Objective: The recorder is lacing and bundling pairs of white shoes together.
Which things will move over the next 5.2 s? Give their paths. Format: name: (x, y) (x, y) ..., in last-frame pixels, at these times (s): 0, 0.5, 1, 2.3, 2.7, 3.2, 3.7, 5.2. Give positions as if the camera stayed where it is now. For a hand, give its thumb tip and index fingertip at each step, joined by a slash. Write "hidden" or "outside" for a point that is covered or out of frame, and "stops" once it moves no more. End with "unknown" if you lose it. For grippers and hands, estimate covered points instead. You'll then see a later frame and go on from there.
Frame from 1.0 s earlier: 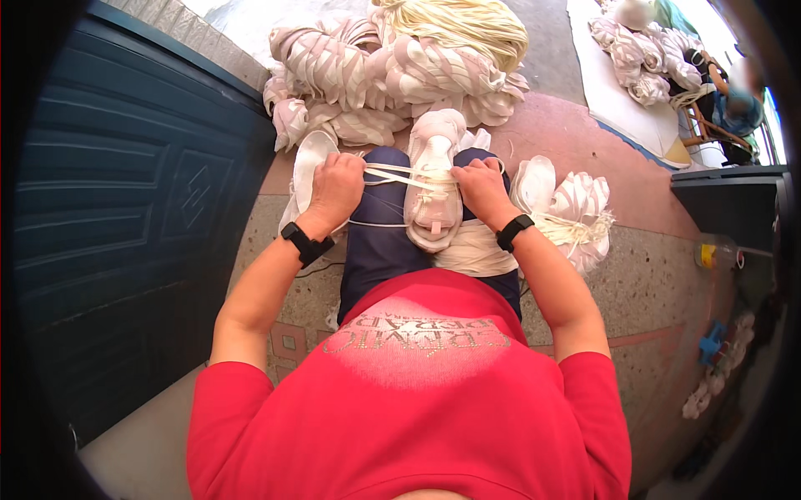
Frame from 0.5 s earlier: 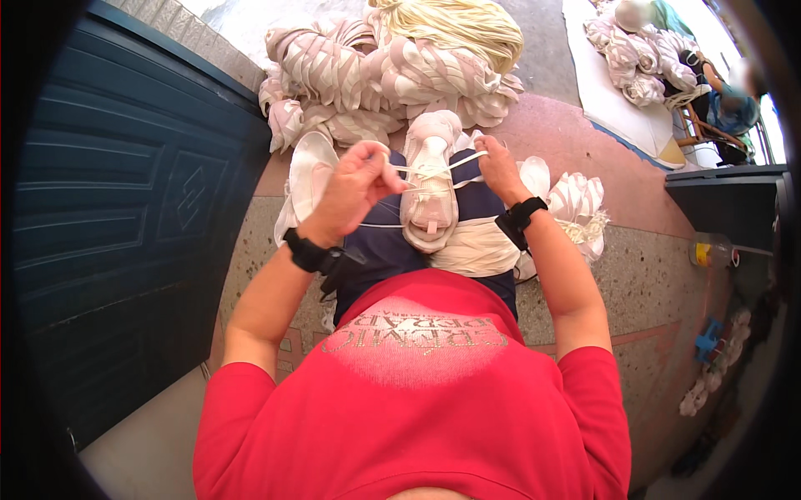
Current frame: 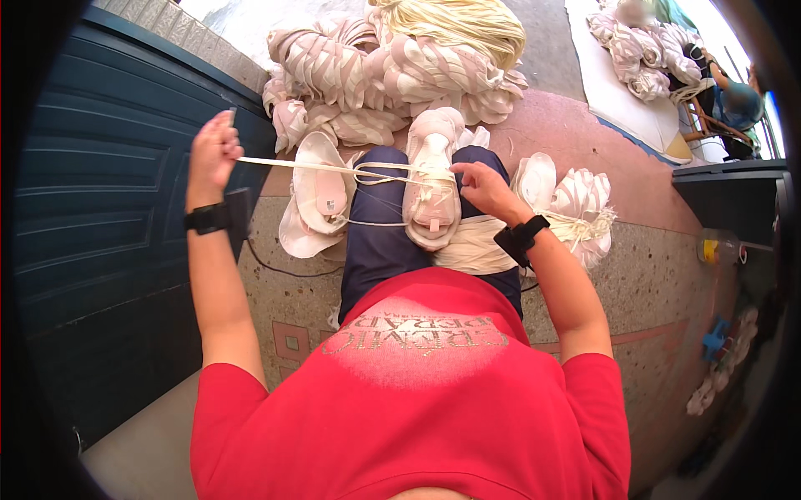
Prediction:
cream flat shoelace: (388, 172) (428, 181) (428, 186) (428, 183) (448, 181) (450, 178) (411, 178) (442, 185)
left hand: (228, 116)/(231, 113) (417, 179)/(406, 176) (406, 151)/(400, 163) (417, 180)/(412, 181) (440, 183)/(440, 181) (447, 182)/(441, 179) (317, 81)/(334, 91) (427, 183)/(422, 175)
right hand: (465, 189)/(453, 172) (456, 202)/(460, 198) (479, 201)/(477, 198) (449, 186)/(443, 167) (465, 186)/(466, 167) (452, 177)/(445, 167) (454, 189)/(454, 171) (466, 195)/(476, 196)

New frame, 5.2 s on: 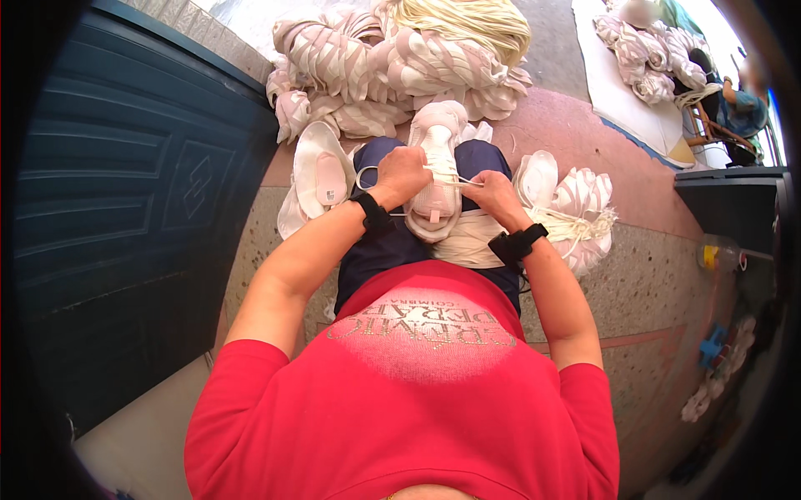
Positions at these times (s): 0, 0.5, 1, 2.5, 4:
left hand: (427, 175)/(423, 167) (429, 169)/(423, 174) (414, 153)/(406, 151) (429, 178)/(425, 172) (401, 175)/(395, 170)
right hand: (466, 188)/(476, 189) (469, 178)/(474, 194) (467, 182)/(474, 199) (473, 186)/(478, 193) (562, 189)/(564, 187)

